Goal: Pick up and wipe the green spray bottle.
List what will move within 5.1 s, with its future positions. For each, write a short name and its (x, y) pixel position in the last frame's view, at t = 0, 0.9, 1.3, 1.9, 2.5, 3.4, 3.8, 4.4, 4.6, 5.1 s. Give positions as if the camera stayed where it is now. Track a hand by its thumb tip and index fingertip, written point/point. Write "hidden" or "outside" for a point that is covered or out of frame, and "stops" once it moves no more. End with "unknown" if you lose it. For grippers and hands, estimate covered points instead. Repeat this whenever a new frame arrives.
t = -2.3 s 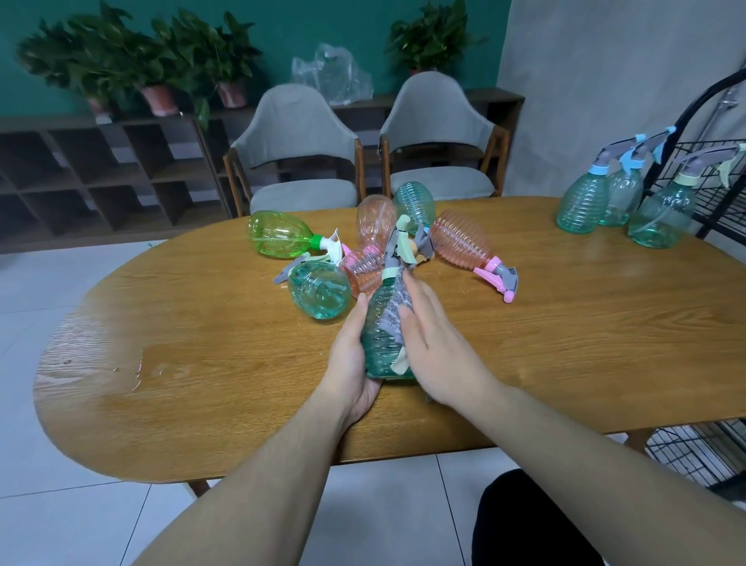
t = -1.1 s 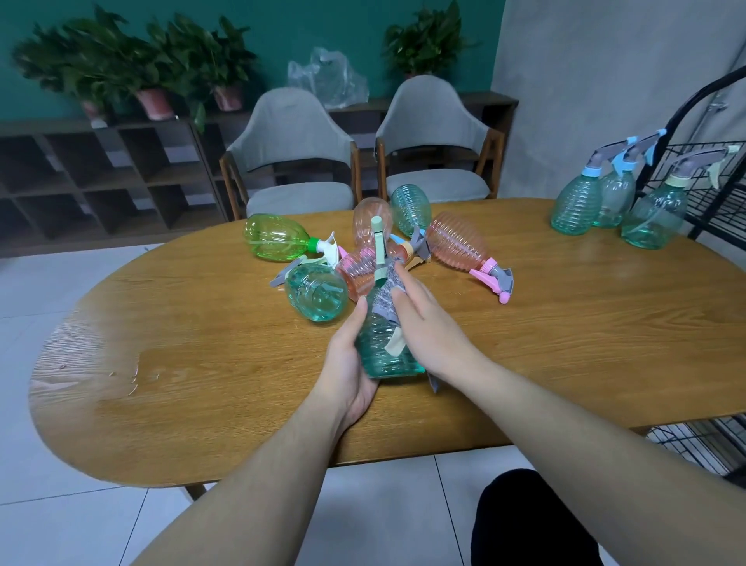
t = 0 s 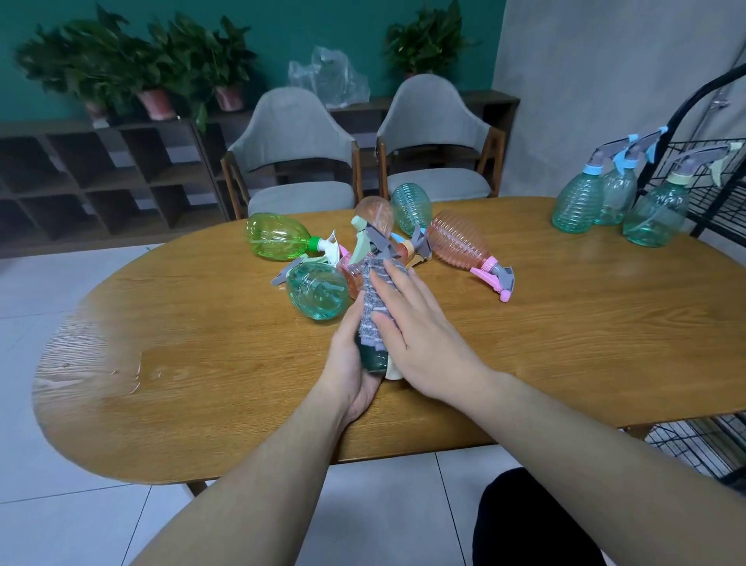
ribbed teal-green spray bottle with pale green trigger: (375, 321) (375, 323) (373, 319) (367, 316) (374, 312) (366, 313) (376, 292) (400, 277) (407, 264) (478, 232)
gray striped cloth: (380, 306) (385, 338) (379, 299) (383, 333) (380, 314) (384, 330) (408, 308) (437, 336) (436, 345) (523, 298)
left hand: (366, 297)/(391, 290) (364, 294)/(388, 297) (371, 301)/(391, 293) (358, 293)/(393, 294) (368, 298)/(389, 292) (368, 292)/(383, 296) (382, 285)/(406, 281) (420, 268)/(374, 265) (443, 278)/(397, 259) (509, 252)/(456, 221)
right hand: (376, 311)/(371, 268) (387, 358)/(380, 313) (380, 302)/(372, 262) (384, 346)/(380, 296) (379, 324)/(373, 277) (383, 336)/(389, 290) (410, 300)/(405, 269) (484, 272)/(418, 267) (459, 259)/(415, 275) (527, 264)/(520, 265)

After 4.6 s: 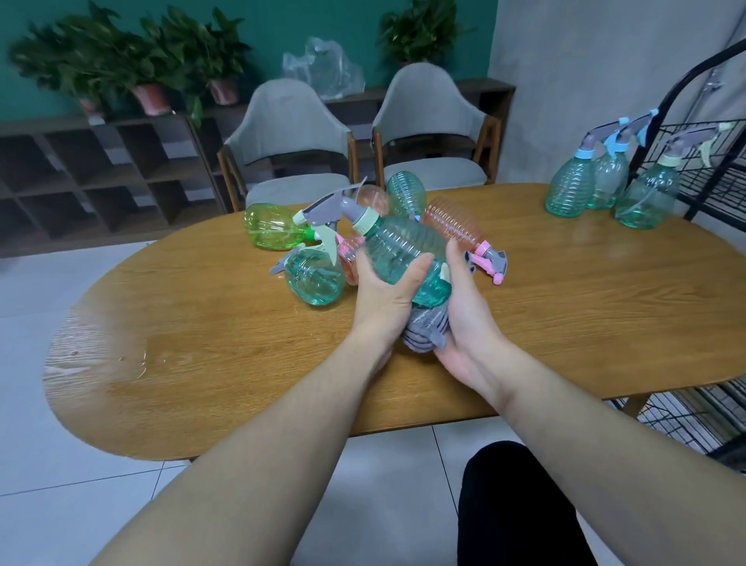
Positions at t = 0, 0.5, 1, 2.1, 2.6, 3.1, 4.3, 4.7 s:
ribbed teal-green spray bottle with pale green trigger: (399, 246) (460, 216) (570, 196) (630, 189) (618, 197) stops
smooth teal-green spray bottle with pale green trigger: (314, 274) (314, 274) (314, 274) (314, 274) (317, 281) (321, 287) (292, 316) (335, 308)
gray striped cloth: (429, 323) (513, 278) (640, 251) (627, 235) (540, 235) (465, 260) (440, 311) (446, 297)
ribbed pink spray bottle with blue trigger: (380, 248) (380, 248) (380, 248) (380, 248) (380, 248) (380, 248) (395, 276) (389, 271)
left hand: (434, 260)/(391, 244) (499, 234)/(447, 205) (624, 207)/(552, 179) (613, 203)/(599, 196) (489, 208)/(494, 209) (362, 266)/(339, 229) (314, 315)/(286, 260) (344, 337)/(329, 270)
right hand: (449, 240)/(407, 258) (517, 245)/(510, 246) (652, 228)/(650, 222) (636, 213)/(632, 214) (546, 209)/(540, 214) (466, 231)/(461, 238) (439, 286)/(431, 289) (446, 282)/(437, 280)

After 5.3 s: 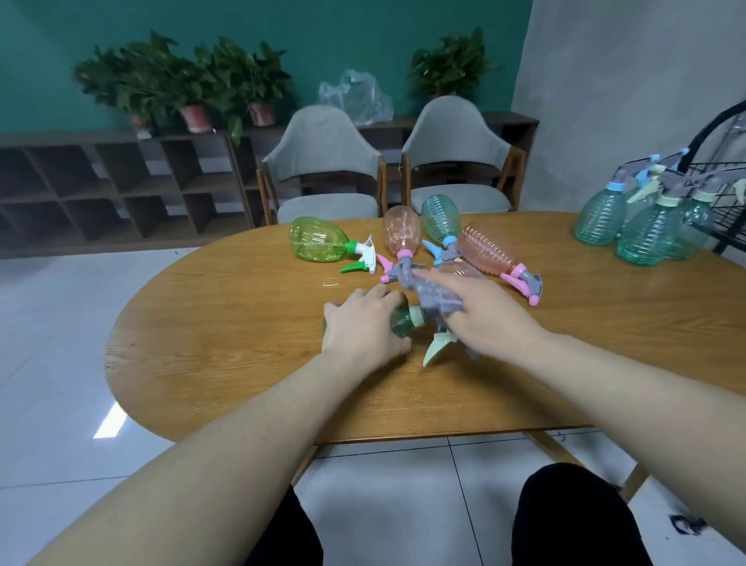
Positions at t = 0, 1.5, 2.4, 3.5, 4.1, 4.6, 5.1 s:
smooth teal-green spray bottle with pale green trigger: (388, 321) (389, 311) (371, 321) (388, 321) (389, 338) (379, 342) (388, 343)
gray striped cloth: (437, 298) (424, 297) (433, 324) (443, 282) (393, 256) (353, 284) (354, 275)
left hand: (411, 337)/(401, 300) (410, 330)/(401, 292) (406, 322)/(397, 286) (389, 269)/(395, 285) (373, 291)/(404, 308) (359, 302)/(389, 300) (370, 298)/(394, 293)
right hand: (448, 308)/(410, 270) (437, 315)/(411, 270) (450, 351)/(415, 305) (448, 262)/(423, 269) (385, 254)/(369, 273) (357, 309)/(336, 263) (365, 302)/(336, 258)

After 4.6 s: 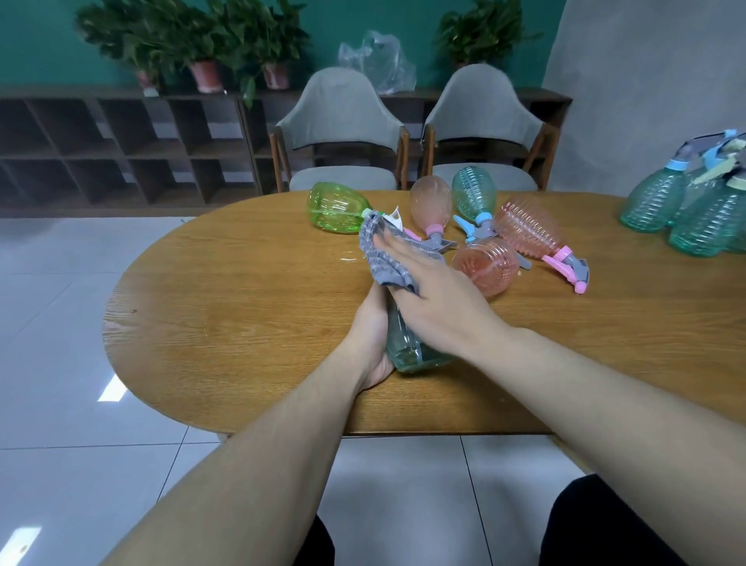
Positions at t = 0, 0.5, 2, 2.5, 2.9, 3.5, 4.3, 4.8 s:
smooth teal-green spray bottle with pale green trigger: (413, 323) (425, 325) (415, 309) (408, 310) (409, 305) (405, 297) (399, 294) (403, 289)
gray striped cloth: (389, 254) (392, 244) (406, 259) (405, 295) (413, 310) (402, 262) (411, 305) (401, 255)
left hand: (390, 277)/(424, 277) (404, 274)/(431, 270) (394, 267)/(426, 267) (390, 275)/(417, 274) (393, 263)/(431, 276) (390, 267)/(418, 261) (384, 258)/(426, 271) (382, 260)/(415, 262)
right hand: (393, 284)/(371, 229) (402, 277)/(372, 223) (389, 271)/(402, 227) (397, 304)/(379, 276) (409, 328)/(388, 290) (391, 260)/(406, 215) (410, 318)/(397, 275) (391, 251)/(394, 214)

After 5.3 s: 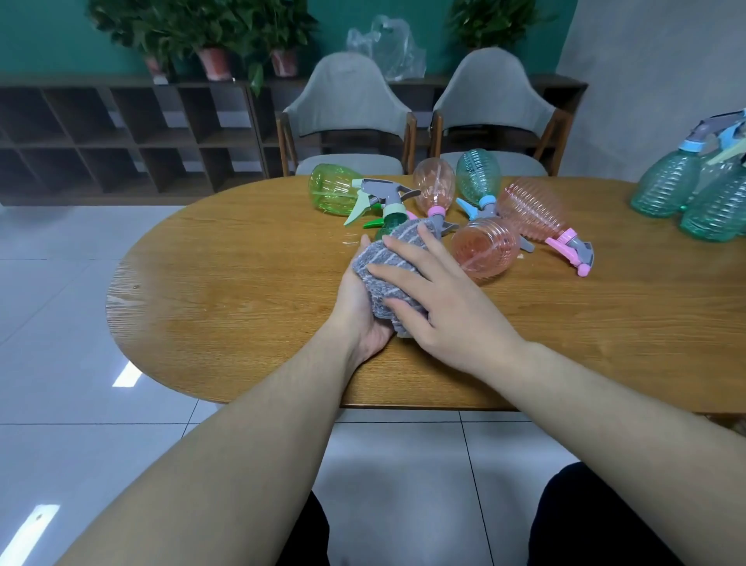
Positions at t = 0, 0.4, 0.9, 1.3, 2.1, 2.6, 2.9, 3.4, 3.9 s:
smooth teal-green spray bottle with pale green trigger: (394, 267) (393, 267) (397, 269) (393, 268) (398, 266) (379, 258) (383, 258) (399, 261) (388, 260)
gray striped cloth: (392, 275) (394, 274) (391, 238) (390, 275) (399, 228) (378, 275) (393, 277) (398, 224) (382, 266)
left hand: (370, 237)/(417, 250) (380, 231)/(420, 247) (379, 242)/(414, 242) (370, 243)/(418, 247) (382, 234)/(416, 240) (355, 228)/(407, 241) (364, 225)/(409, 245) (376, 232)/(414, 237) (363, 235)/(409, 240)
right hand: (390, 299)/(372, 267) (395, 291)/(376, 256) (382, 238)/(377, 205) (394, 302)/(370, 270) (399, 217)/(396, 188) (385, 298)/(357, 270) (399, 297)/(377, 257) (402, 211)/(396, 183) (373, 285)/(357, 254)

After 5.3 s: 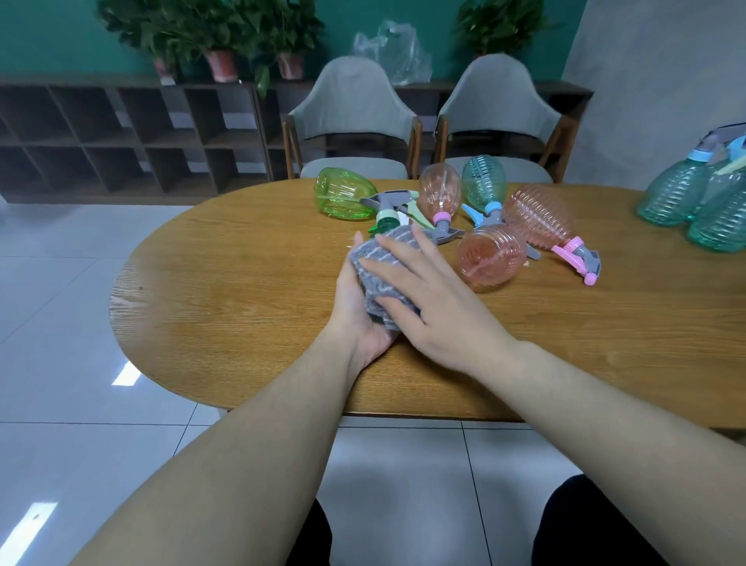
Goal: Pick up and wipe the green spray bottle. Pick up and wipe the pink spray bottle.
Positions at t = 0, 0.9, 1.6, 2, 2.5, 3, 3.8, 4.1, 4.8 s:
smooth teal-green spray bottle with pale green trigger: (388, 268) (406, 273) (422, 242) (477, 228) (611, 192) outside outside stops
gray striped cloth: (386, 274) (400, 231) (457, 290) (497, 306) (658, 279) outside outside outside (716, 268)
left hand: (364, 235)/(412, 247) (387, 247)/(421, 257) (420, 226)/(448, 243) (502, 255)/(474, 226) (692, 198)/(580, 172) outside outside outside (633, 226)/(608, 217)
right hand: (384, 297)/(363, 261) (396, 218)/(390, 203) (486, 242)/(430, 236) (533, 223)/(478, 233) (689, 203)/(630, 230) outside outside outside (725, 247)/(717, 246)

